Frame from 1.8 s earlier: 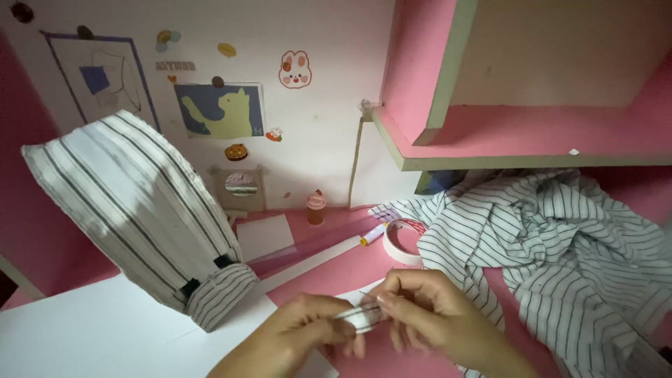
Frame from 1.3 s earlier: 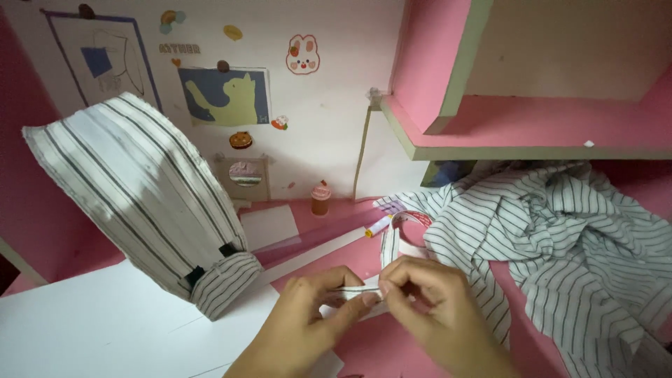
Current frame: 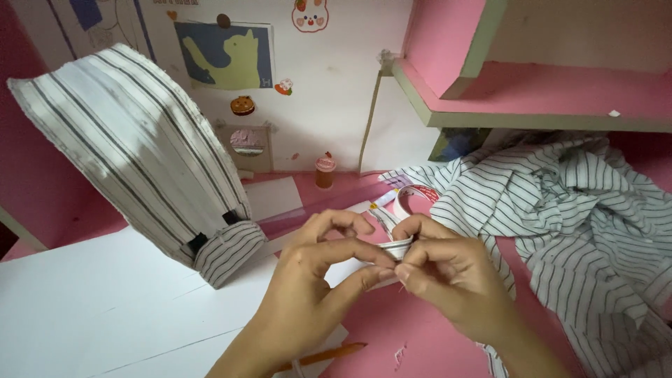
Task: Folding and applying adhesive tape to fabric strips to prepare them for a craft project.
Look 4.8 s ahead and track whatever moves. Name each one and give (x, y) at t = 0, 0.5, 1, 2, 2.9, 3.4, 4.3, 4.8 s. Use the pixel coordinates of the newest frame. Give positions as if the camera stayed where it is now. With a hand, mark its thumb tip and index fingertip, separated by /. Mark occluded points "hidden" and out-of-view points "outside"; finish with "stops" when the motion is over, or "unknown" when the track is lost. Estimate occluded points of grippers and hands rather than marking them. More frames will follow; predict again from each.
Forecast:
narrow striped fabric strip: (395, 248) (410, 216) (374, 248) (380, 254) (389, 256) (379, 234) (402, 266) (386, 285)
left hand: (386, 271)/(392, 263) (428, 355)/(385, 333) (383, 255)/(374, 247) (377, 262)/(374, 258) (375, 267)/(390, 270) (351, 253)/(367, 248) (377, 266)/(381, 197) (385, 286)/(375, 284)
right hand: (398, 272)/(411, 292) (428, 232)/(428, 238) (382, 284)/(396, 297) (398, 262)/(406, 280) (390, 255)/(386, 275) (372, 269)/(361, 257) (404, 252)/(399, 270) (393, 270)/(388, 267)

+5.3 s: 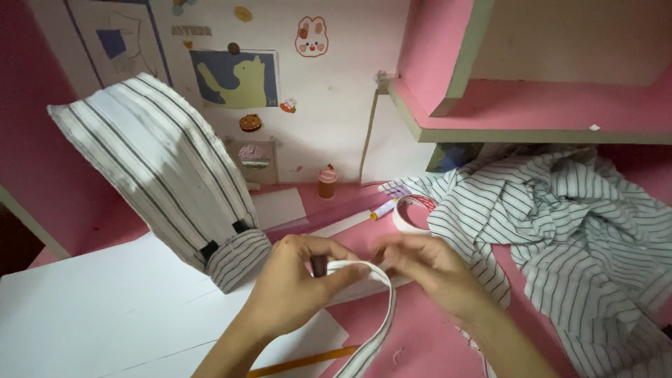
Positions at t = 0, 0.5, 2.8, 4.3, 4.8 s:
narrow striped fabric strip: (373, 271) (361, 253) (346, 326) (353, 274) (353, 279)
left hand: (368, 268)/(366, 277) (355, 259)/(357, 271) unknown
right hand: (384, 253)/(367, 249) (358, 280)/(360, 242) (354, 300)/(354, 287) (356, 269)/(350, 253) (364, 259)/(360, 260)

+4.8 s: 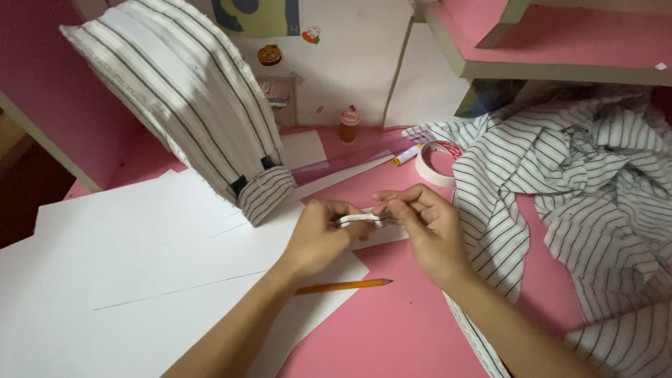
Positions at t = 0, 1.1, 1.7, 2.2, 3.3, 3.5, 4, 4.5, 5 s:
narrow striped fabric strip: (380, 219) (390, 228) (379, 224) (394, 229) (405, 226) (402, 220) (420, 208) (422, 188) (414, 210)
sewing needle with thread: hidden hidden hidden (385, 202) (396, 210) (421, 206) hidden hidden hidden
left hand: (373, 225)/(373, 230) (374, 231)/(376, 237) (371, 229)/(371, 234) (372, 226)/(372, 232) (379, 229)/(368, 245) (367, 226)/(378, 227) (363, 222)/(371, 225) (352, 206)/(360, 201) (349, 228)/(332, 205)
right hand: (392, 200)/(388, 202) (406, 196)/(397, 195) (376, 211)/(367, 208) (438, 176)/(417, 161) (426, 193)/(406, 205) (429, 181)/(418, 179) (468, 157)/(460, 154) (498, 152)/(489, 143) (454, 167)/(450, 163)

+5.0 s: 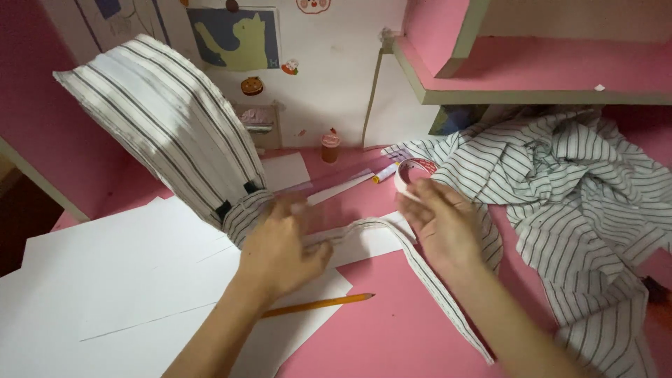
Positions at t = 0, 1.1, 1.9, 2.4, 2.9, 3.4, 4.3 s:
narrow striped fabric strip: (391, 226) (367, 235) (383, 258) (390, 270) (396, 273) (380, 248) (403, 250)
sewing needle with thread: hidden hidden hidden (334, 245) (324, 223) (314, 200) hidden
left hand: (330, 247)/(314, 225) (341, 223)/(349, 227) (323, 220)/(328, 225) (336, 226)/(339, 216) (313, 205)/(306, 199) (318, 216)/(308, 193) (323, 280)/(327, 257)
right hand: (425, 184)/(422, 180) (373, 219)/(383, 207) (369, 226)/(370, 212) (356, 238)/(345, 239) (358, 233)/(347, 232) (371, 228)/(357, 215) (398, 230)/(389, 215)

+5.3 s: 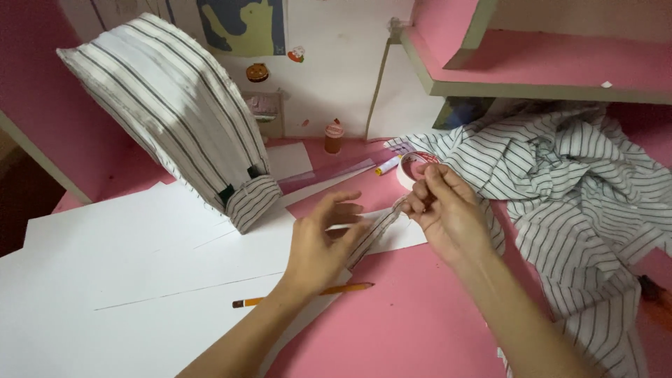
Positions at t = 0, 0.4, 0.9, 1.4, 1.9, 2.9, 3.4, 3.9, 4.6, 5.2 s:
narrow striped fabric strip: (399, 206) (394, 212) (394, 206) (373, 227) (376, 225) (369, 210) (374, 208) (373, 207) (374, 221) (366, 208)
left hand: (367, 226)/(359, 193) (375, 245)/(381, 206) (358, 232)/(375, 214) (365, 228)/(373, 227) (363, 225)/(368, 229) (355, 218)/(370, 217) (345, 217)/(371, 218) (353, 215)/(366, 214) (357, 215)/(366, 211) (342, 212)/(355, 218)
right hand: (430, 168)/(420, 172) (419, 176)/(405, 168) (404, 198)/(402, 188) (383, 237)/(385, 247) (388, 225)/(389, 239) (376, 214)/(367, 213) (383, 214)/(374, 218) (380, 222)/(371, 216) (381, 220)/(365, 219) (374, 222)/(365, 219)

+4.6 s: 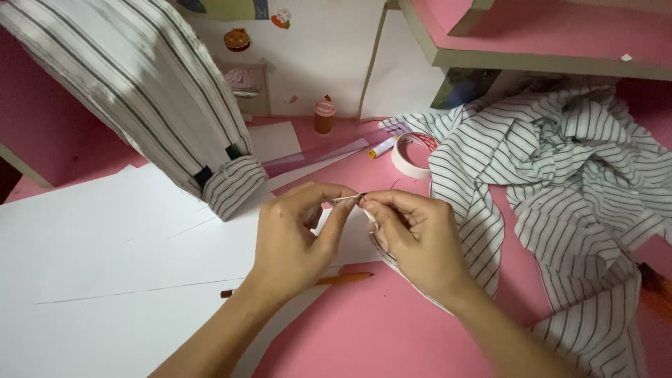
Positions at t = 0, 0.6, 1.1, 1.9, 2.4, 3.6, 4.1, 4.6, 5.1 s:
narrow striped fabric strip: (365, 208) (357, 194) (363, 189) (377, 203) (374, 208) (395, 219) (382, 208) (391, 213) (360, 216)
left hand: (346, 201)/(357, 198) (329, 199)/(344, 206) (323, 207)/(346, 198) (336, 209)/(348, 205) (343, 216)/(351, 213) (356, 225)/(359, 220) (315, 193)/(324, 204) (337, 209)/(351, 221) (346, 211)/(354, 216)
right hand: (373, 207)/(355, 206) (366, 209)/(355, 206) (364, 202)/(365, 199) (388, 180)/(379, 187) (377, 183)/(370, 190) (429, 164)/(419, 162) (442, 149)/(425, 130) (392, 192)/(382, 189) (371, 217)/(366, 217)

